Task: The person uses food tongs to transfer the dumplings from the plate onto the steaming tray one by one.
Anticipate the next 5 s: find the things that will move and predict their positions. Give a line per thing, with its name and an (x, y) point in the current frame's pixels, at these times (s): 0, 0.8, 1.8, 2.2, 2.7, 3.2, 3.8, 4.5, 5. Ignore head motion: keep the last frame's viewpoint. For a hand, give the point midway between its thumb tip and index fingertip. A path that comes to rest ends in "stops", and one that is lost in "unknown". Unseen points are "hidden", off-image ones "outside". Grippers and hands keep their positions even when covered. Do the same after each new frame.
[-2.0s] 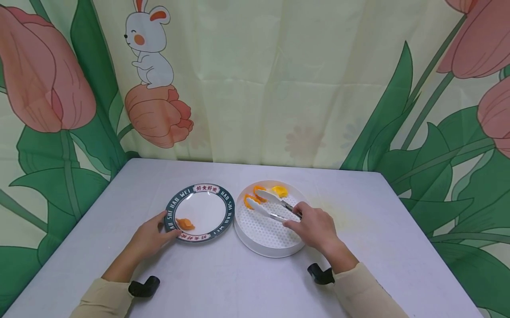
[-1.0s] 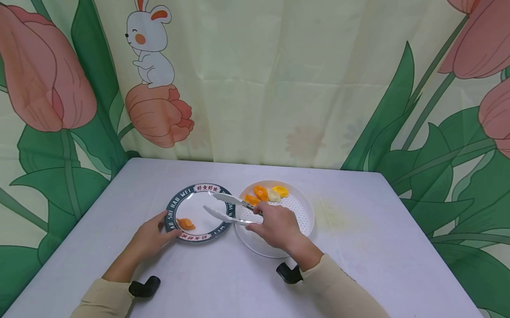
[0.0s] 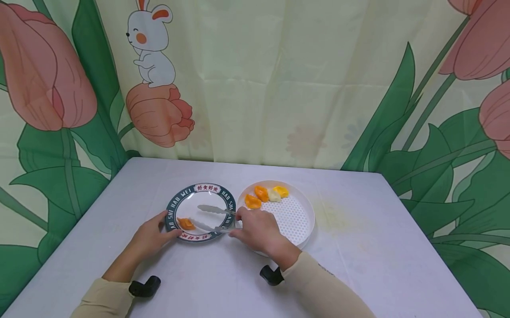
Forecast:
metal food tongs: (218, 220) (217, 223) (213, 221) (211, 223) (211, 224) (212, 226) (216, 222) (210, 223) (209, 225)

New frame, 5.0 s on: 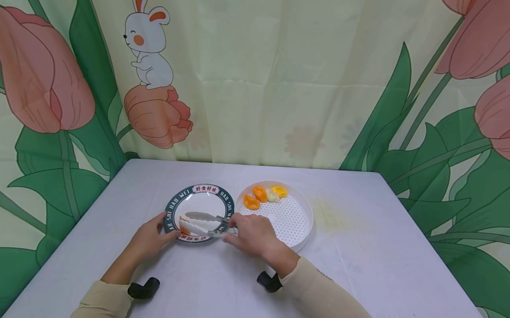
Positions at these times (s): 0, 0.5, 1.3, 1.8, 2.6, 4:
metal food tongs: (207, 225) (210, 227) (220, 221) (241, 215) (273, 212) (282, 220)
orange dumpling: (184, 228) (183, 225) (188, 215) (208, 204) (239, 199) (252, 217)
right hand: (228, 234) (229, 235) (238, 230) (259, 228) (292, 228) (302, 234)

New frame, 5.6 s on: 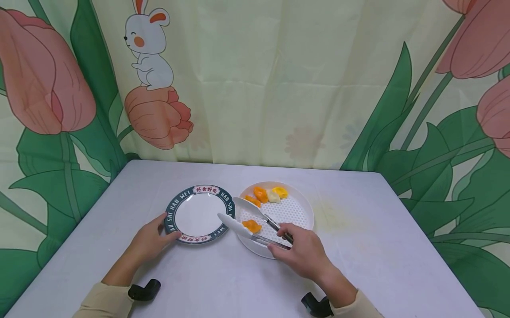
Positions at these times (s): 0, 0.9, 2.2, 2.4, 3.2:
metal food tongs: (257, 226) (240, 239) (230, 252) (231, 251) hidden
right hand: (276, 243) (259, 256) (250, 270) (250, 272) unknown

